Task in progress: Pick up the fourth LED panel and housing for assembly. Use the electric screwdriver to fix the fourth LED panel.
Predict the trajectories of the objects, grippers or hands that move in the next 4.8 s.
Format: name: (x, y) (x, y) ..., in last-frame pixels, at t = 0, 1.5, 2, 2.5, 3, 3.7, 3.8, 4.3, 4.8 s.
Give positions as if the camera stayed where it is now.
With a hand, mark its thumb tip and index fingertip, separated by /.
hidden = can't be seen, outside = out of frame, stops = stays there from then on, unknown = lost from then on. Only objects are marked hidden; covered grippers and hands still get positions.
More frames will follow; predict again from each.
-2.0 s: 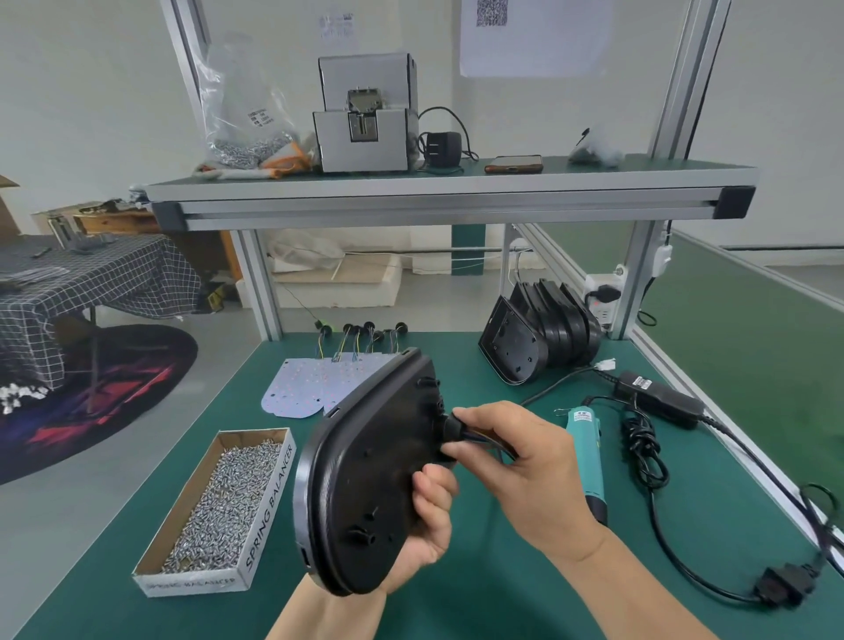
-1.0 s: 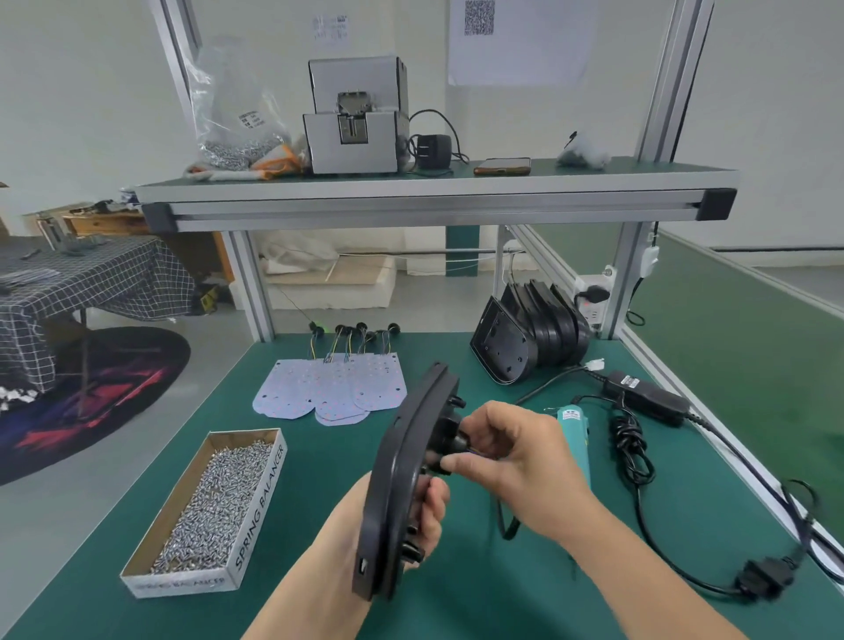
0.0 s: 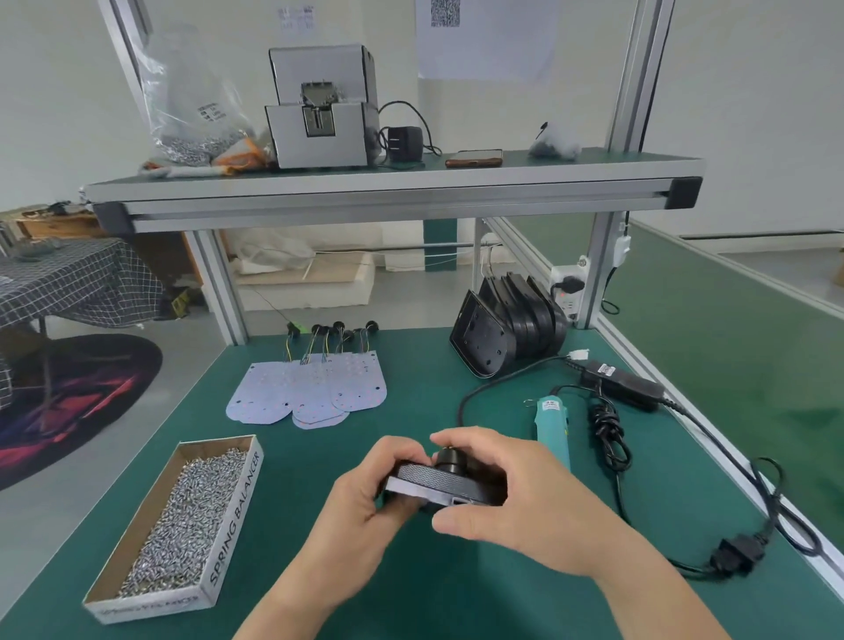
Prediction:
black lamp housing with white LED panel: (446, 484) (418, 508) (427, 494) stops
small handful of silver screws: hidden hidden hidden hidden hidden (367, 475) (387, 478) (390, 485) hidden
left hand: (422, 489)/(430, 469) (385, 466)/(385, 456) (224, 456)/(244, 445) (197, 485)/(213, 489) (190, 479)/(197, 475) (379, 449)/(375, 440) (400, 451)/(400, 442) (406, 451)/(416, 442) (170, 463)/(175, 469)
right hand: (434, 525)/(427, 438) (452, 511)/(455, 477) (469, 493)/(490, 519) stops

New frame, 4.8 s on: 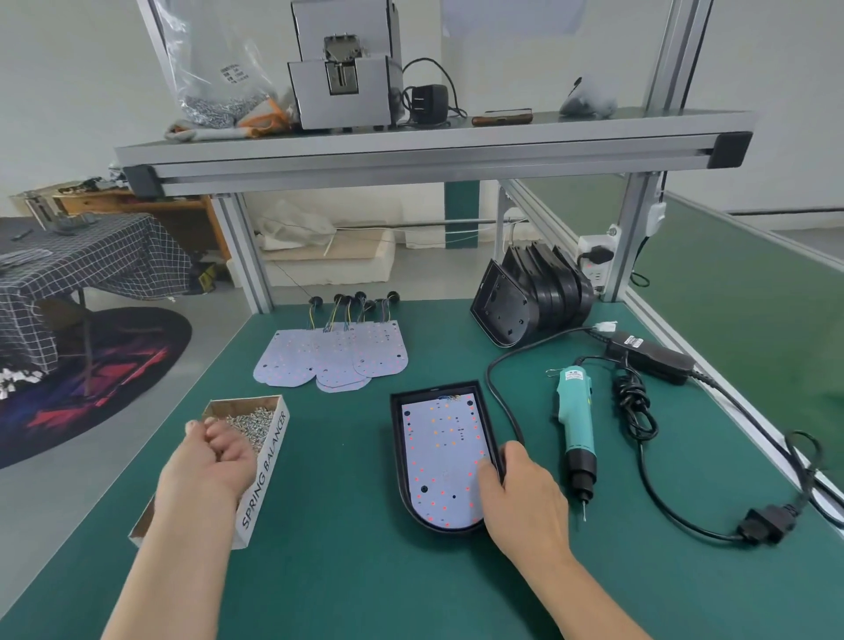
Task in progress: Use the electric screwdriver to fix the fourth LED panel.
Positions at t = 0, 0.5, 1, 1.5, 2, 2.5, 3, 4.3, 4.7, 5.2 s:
teal electric screwdriver: (576, 428) (576, 428) (594, 403) (585, 383) (586, 344) (573, 342) (574, 340) (523, 312) (513, 314) (505, 316)
left hand: (203, 417)/(208, 422) (448, 449)/(460, 428) (444, 423)/(455, 436) (454, 441)/(464, 436) (462, 437)/(470, 434) (461, 444)/(467, 433) (466, 440)/(468, 429) (476, 429)/(464, 419) (479, 426)/(470, 397) (476, 426)/(470, 394)
right hand: (489, 455)/(509, 479) (486, 433)/(498, 460) (567, 408)/(564, 403) (576, 330)/(571, 345) (559, 315)/(573, 331) (545, 317)/(557, 331) (542, 319)/(552, 326) (496, 301)/(509, 319) (485, 305)/(502, 323) (478, 309)/(492, 320)

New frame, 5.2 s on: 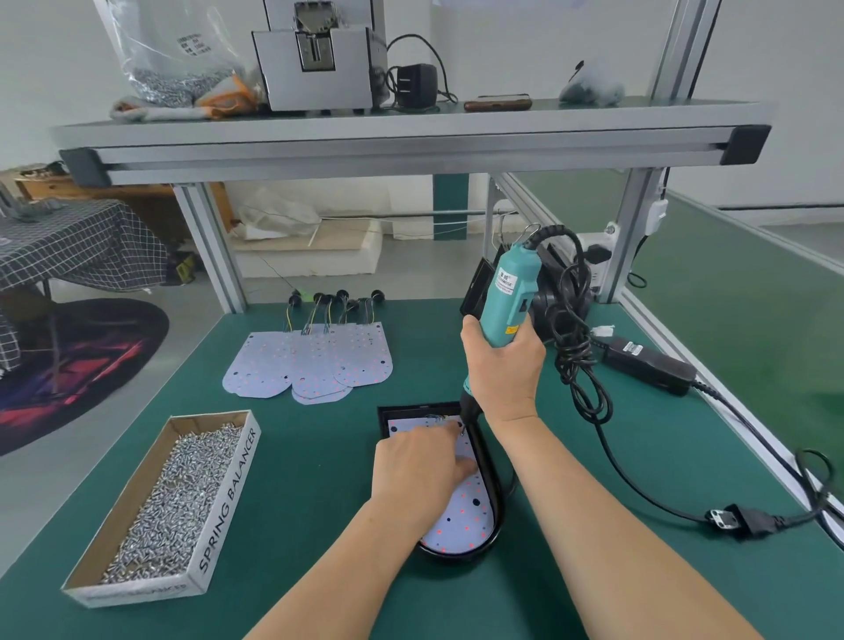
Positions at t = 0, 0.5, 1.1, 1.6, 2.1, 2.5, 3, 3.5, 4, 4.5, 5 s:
black lamp housing with white LED panel: (446, 479) (440, 476) (423, 478) (423, 478) (423, 478) (423, 478) (423, 478) (423, 478) (423, 478) (438, 481) (437, 480)
teal electric screwdriver: (500, 326) (580, 324) (599, 410) (597, 415) (603, 415) (606, 419) (599, 414) (603, 396) (594, 373) (515, 393) (508, 392)
small handful of silver screws: hidden hidden hidden (422, 480) (429, 481) (435, 481) (430, 473) (438, 473) hidden hidden hidden
left hand: (466, 444)/(460, 407) (467, 445)/(455, 412) (391, 472)/(402, 454) (418, 481)/(431, 479) (425, 495)/(438, 485) (432, 494)/(442, 481) (428, 482)/(439, 472) (431, 483)/(445, 472) (377, 457)/(355, 475) (434, 468)/(405, 470) (432, 467)/(406, 468)
right hand: (470, 317)/(486, 330) (540, 297)/(544, 315) (589, 370)/(585, 389) (576, 380)/(576, 394) (576, 379)/(583, 393) (578, 384)/(586, 393) (566, 380)/(573, 388) (569, 367)/(577, 381) (553, 345)/(561, 358) (476, 386)/(492, 396) (467, 388)/(486, 400)

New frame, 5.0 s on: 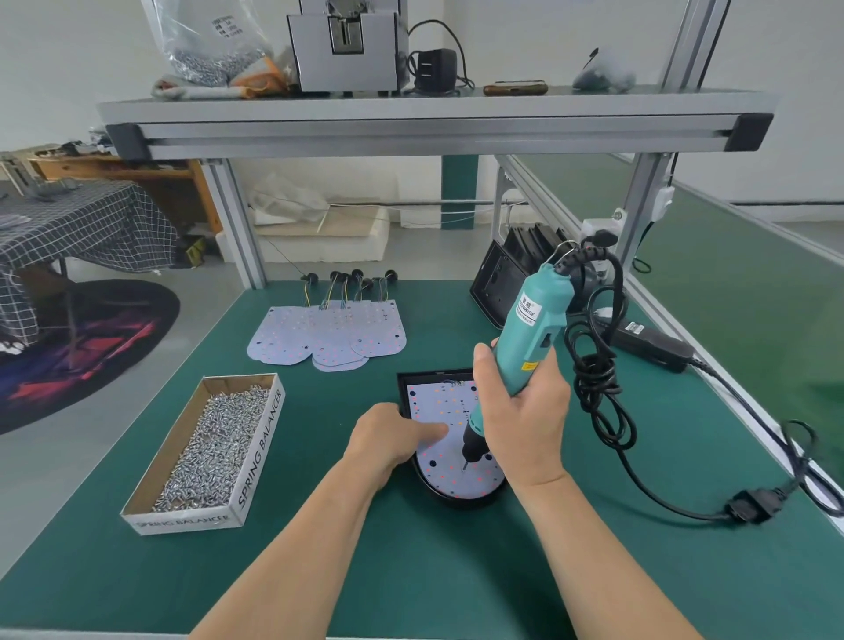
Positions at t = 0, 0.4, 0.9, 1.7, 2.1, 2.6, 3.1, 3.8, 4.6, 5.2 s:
teal electric screwdriver: (520, 352) (503, 351) (602, 343) (596, 375) (601, 371) (626, 356) (624, 362) (628, 358) (616, 363) (610, 353)
small handful of silver screws: hidden hidden hidden (352, 426) (392, 423) (449, 419) (454, 419) (457, 418) (455, 414) (444, 410)
left hand: (445, 428)/(420, 430) (443, 427)/(418, 430) (404, 391)/(373, 422) (355, 401)/(357, 390) (389, 387)/(394, 401) (441, 428)/(445, 423) (450, 428)/(453, 419) (456, 431)/(456, 418) (447, 424)/(456, 412) (448, 417)/(446, 391)
right hand: (483, 346)/(498, 360) (468, 345)/(491, 361) (567, 316)/(574, 329) (572, 345)/(577, 358) (580, 337)/(590, 342) (601, 325)/(604, 336) (602, 328)/(603, 344) (613, 324)/(610, 326) (600, 327)/(607, 339) (602, 315)/(603, 324)

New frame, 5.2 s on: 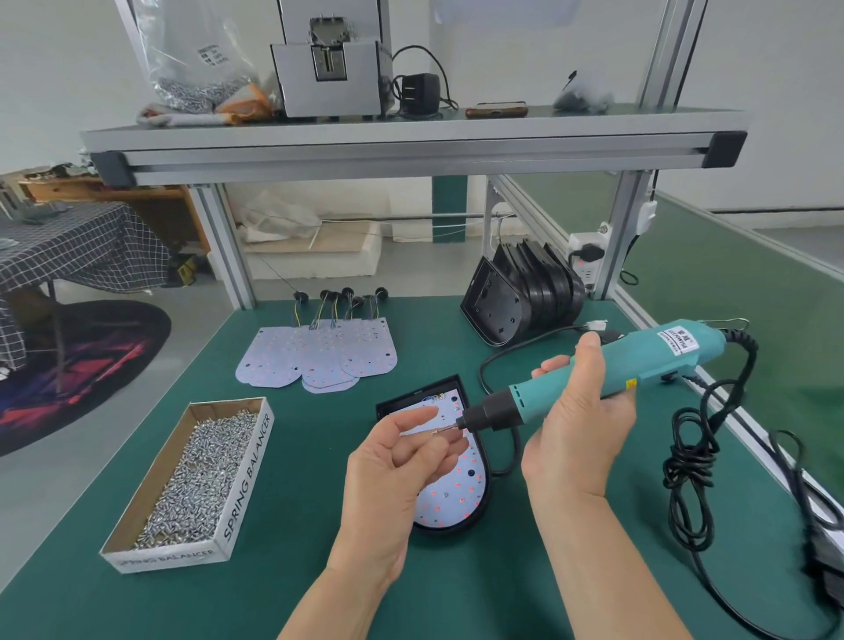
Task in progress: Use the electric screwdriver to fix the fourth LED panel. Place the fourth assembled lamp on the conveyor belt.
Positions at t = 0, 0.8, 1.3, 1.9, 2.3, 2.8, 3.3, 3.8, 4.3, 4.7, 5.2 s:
black lamp housing with white LED panel: (434, 451) (455, 464) (462, 466) (458, 467) (463, 465) (464, 458) (464, 459) (465, 458) (462, 451) (460, 454) (468, 441)
teal electric screwdriver: (597, 372) (495, 310) (449, 313) (435, 320) (492, 297) (638, 391) stops
left hand: (438, 440)/(435, 414) (439, 443)/(405, 454) (439, 442)/(436, 444) (442, 442)/(434, 446) (441, 443)/(440, 443) (440, 441)/(443, 444) (437, 444)/(442, 441) (438, 442)/(437, 440) (439, 436)/(431, 440) (437, 439)/(433, 439) (325, 431)/(334, 434)
right hand: (588, 335)/(590, 343) (465, 297)/(477, 312) (427, 307)/(448, 322) (410, 319)/(432, 330) (460, 286)/(470, 295) (616, 390)/(650, 386) (542, 358)/(527, 336) (508, 348)/(506, 350) (470, 422)/(493, 427) (485, 435)/(498, 441) (501, 427)/(507, 448)

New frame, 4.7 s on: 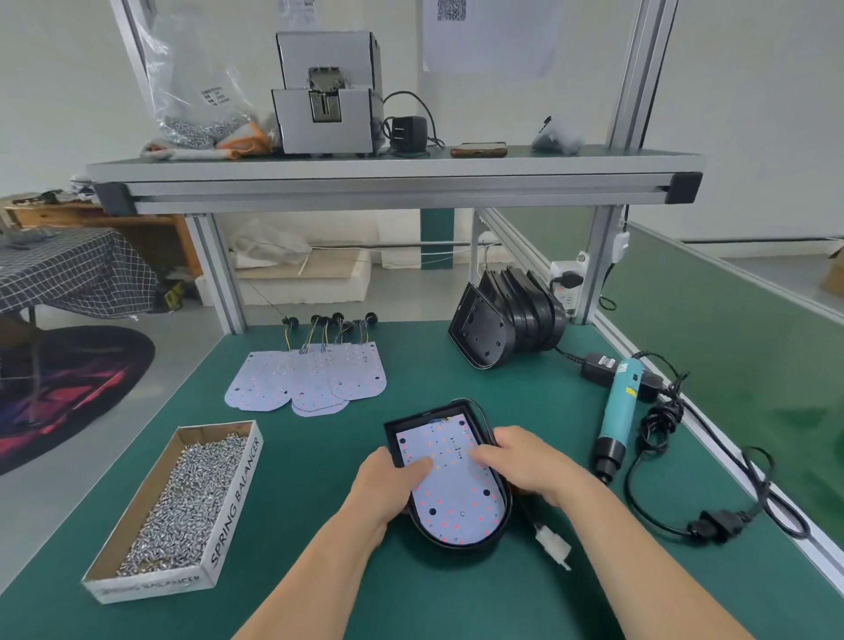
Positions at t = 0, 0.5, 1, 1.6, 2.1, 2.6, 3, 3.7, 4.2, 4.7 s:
black lamp housing with white LED panel: (448, 475) (456, 462) hidden hidden hidden hidden outside hidden hidden hidden
left hand: (426, 460)/(422, 460) (315, 454)/(324, 457) unknown
right hand: (472, 455)/(485, 461) (488, 447)/(493, 468) unknown

